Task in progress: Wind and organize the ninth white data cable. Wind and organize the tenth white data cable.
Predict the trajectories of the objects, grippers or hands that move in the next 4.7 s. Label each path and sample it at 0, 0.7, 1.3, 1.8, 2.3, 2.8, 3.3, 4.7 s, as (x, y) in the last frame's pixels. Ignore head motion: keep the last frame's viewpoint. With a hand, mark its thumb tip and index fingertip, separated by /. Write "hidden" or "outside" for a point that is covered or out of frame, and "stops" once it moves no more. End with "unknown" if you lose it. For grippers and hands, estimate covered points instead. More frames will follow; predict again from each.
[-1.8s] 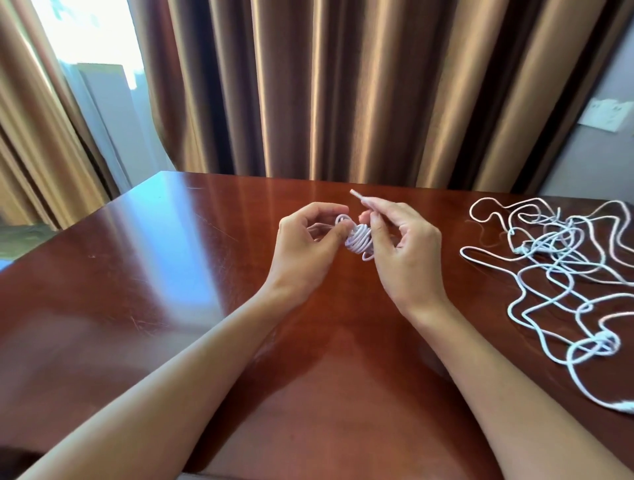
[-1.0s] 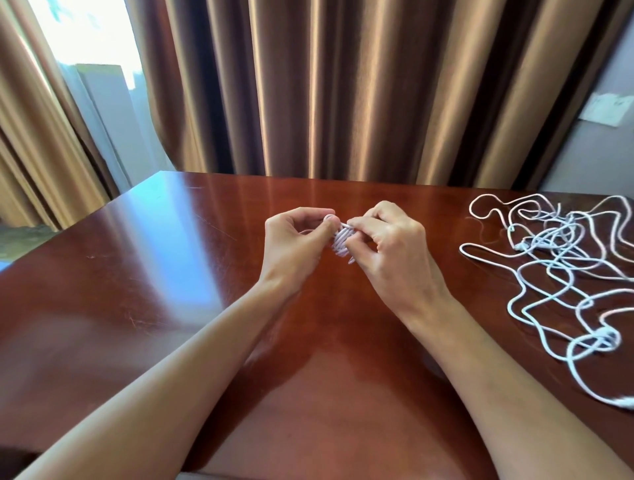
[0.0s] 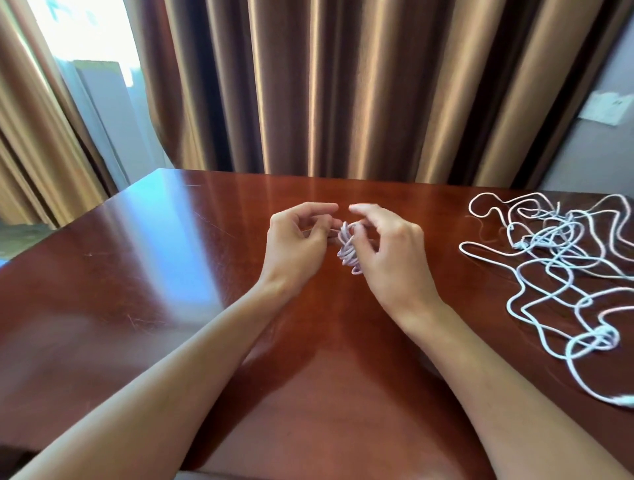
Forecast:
thin white data cable: (348, 247) (355, 247) (359, 253) (374, 253) (427, 246) outside outside outside
thick white data cable: (560, 303) (560, 303) (560, 303) (560, 303) (560, 303) (560, 303) (580, 327) (466, 276)
left hand: (326, 219)/(335, 211) (346, 232)/(338, 219) (321, 230)/(341, 232) (330, 233)/(345, 238) (398, 224)/(403, 236) outside outside (460, 218)/(481, 230)
right hand: (357, 219)/(349, 210) (356, 228)/(357, 225) (356, 227)/(350, 232) (365, 222)/(353, 231) (404, 253)/(406, 237) outside outside (511, 200)/(486, 208)

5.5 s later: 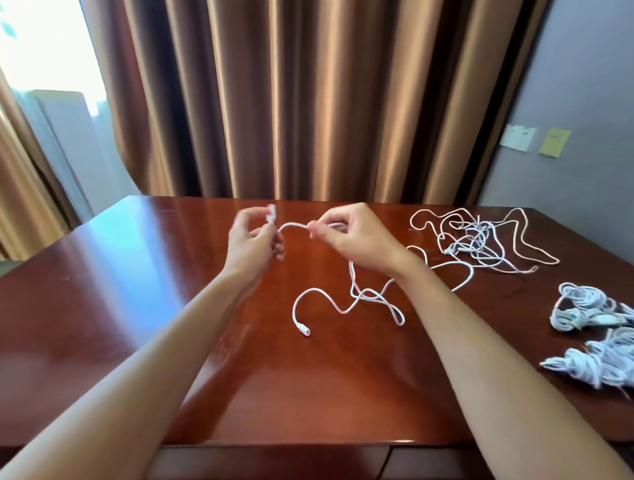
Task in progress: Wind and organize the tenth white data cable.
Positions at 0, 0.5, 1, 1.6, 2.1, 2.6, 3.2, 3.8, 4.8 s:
thick white data cable: (357, 287) (356, 287) (353, 297) (339, 287) (342, 293) (341, 293) (339, 288) (307, 222) (360, 314)
left hand: (270, 225)/(273, 217) (293, 231)/(303, 246) (306, 247)/(299, 215) (295, 228)/(294, 251) (318, 249)/(319, 224) (298, 250)/(312, 244) (298, 237)/(311, 240) (284, 228)/(296, 231) (330, 255)/(343, 229)
right hand: (309, 224)/(311, 237) (324, 222)/(316, 237) (306, 240)/(321, 266) (309, 231)/(304, 225) (317, 225)/(312, 246) (301, 244)/(307, 270) (312, 226)/(314, 265) (299, 242)/(319, 260) (302, 271)/(308, 279)

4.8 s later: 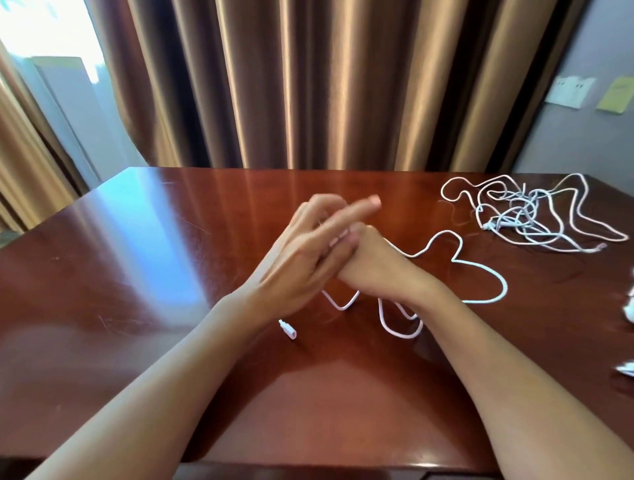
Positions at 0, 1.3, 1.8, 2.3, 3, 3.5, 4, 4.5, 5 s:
thick white data cable: (386, 302) (331, 208) (357, 214) (343, 239) (333, 224) (350, 208) (336, 239) (319, 220) (327, 199)
left hand: (351, 231)/(368, 198) (312, 210)/(319, 231) (344, 241)/(347, 257) (337, 227)/(338, 227) (318, 224)/(334, 233) (335, 233)/(348, 236) (334, 222)/(331, 227) (282, 188)/(291, 224) (314, 204)/(327, 231)
right hand: (317, 250)/(324, 260) (306, 206)/(320, 229) (336, 198)/(341, 224) (316, 260)/(339, 268) (304, 223)/(325, 214) (332, 205)/(341, 235) (314, 259)/(329, 263) (297, 230)/(348, 255) (307, 211)/(337, 233)

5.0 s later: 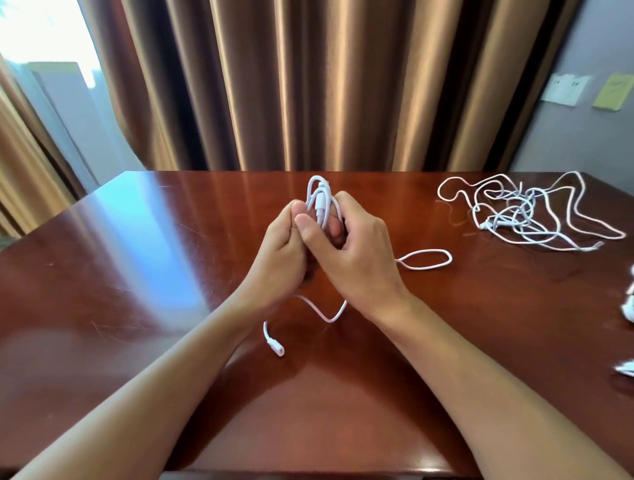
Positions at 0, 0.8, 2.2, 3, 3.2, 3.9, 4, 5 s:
thick white data cable: (321, 201) (336, 231) (309, 235) (302, 218) (314, 219) (327, 239) (320, 251) (287, 225)
left hand: (309, 206)/(322, 233) (315, 219)/(328, 207) (308, 199)/(321, 243) (275, 193)/(298, 230) (295, 202)/(313, 237) (331, 216)/(325, 222) (343, 238)/(326, 238) (271, 197)/(289, 233)
right hand: (301, 213)/(331, 235) (305, 227)/(324, 261) (315, 237)/(312, 252) (284, 236)/(315, 244) (281, 221)/(305, 207) (298, 252)/(316, 270) (303, 279)/(311, 285) (305, 236)/(312, 256)

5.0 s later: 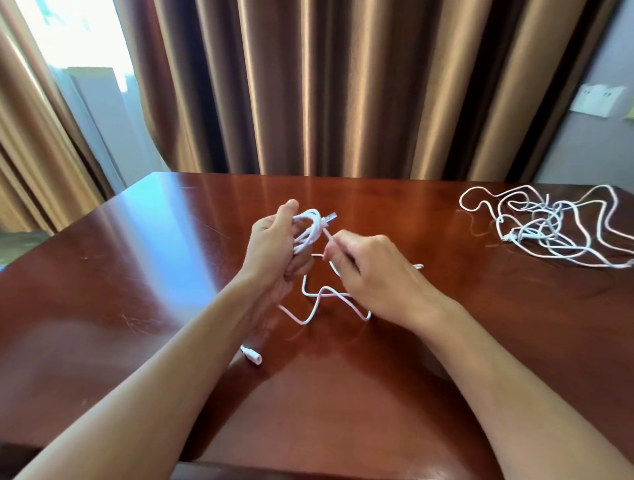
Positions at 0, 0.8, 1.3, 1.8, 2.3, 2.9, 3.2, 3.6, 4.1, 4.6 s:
thick white data cable: (310, 230) (341, 265) (329, 229) (306, 242) (327, 263) (321, 206) (318, 221) (347, 244) (331, 208) (330, 241)
left hand: (296, 202)/(312, 238) (323, 201)/(327, 264) (296, 186)/(310, 249) (279, 194)/(283, 247) (322, 203)/(314, 255) (297, 183)/(301, 217) (312, 203)/(308, 222) (332, 215)/(333, 245) (312, 201)/(321, 215) (315, 228)/(319, 237)
right hand: (327, 242)/(333, 262) (328, 239)/(331, 237) (331, 233)/(316, 229) (324, 286)/(311, 290) (341, 238)/(329, 224) (315, 253)/(318, 266) (326, 229)/(328, 232) (351, 221)/(343, 214) (328, 240)/(324, 252) (328, 258)/(333, 257)

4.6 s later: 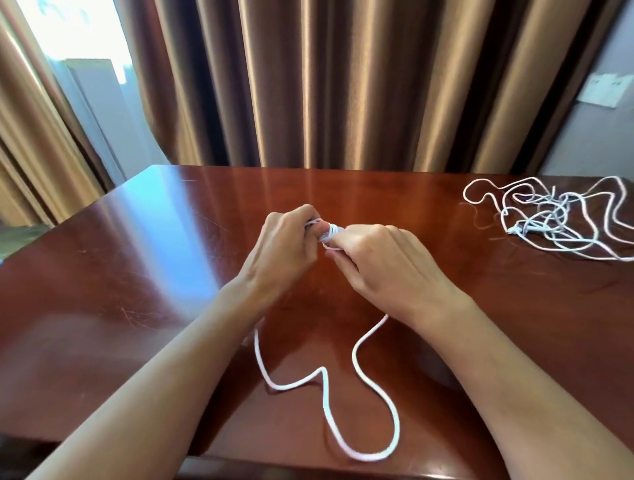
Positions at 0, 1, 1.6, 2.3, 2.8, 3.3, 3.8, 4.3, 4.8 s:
thick white data cable: (331, 234) (332, 202) (344, 250) (326, 204) (337, 253) (346, 233) (326, 212) (343, 264) (314, 192)
left hand: (316, 221)/(320, 229) (310, 196)/(321, 202) (320, 231)/(334, 242) (302, 199)/(311, 211) (310, 237)/(328, 248) (334, 220)/(342, 235) (303, 205)/(313, 215) (325, 243)/(331, 262) (294, 194)/(309, 206)
right hand: (328, 251)/(334, 250) (322, 243)/(323, 262) (349, 237)/(352, 234) (327, 239)/(330, 252) (348, 236)/(364, 233) (350, 226)/(333, 228) (328, 245)/(334, 254) (352, 223)/(350, 225) (326, 240)/(327, 261)

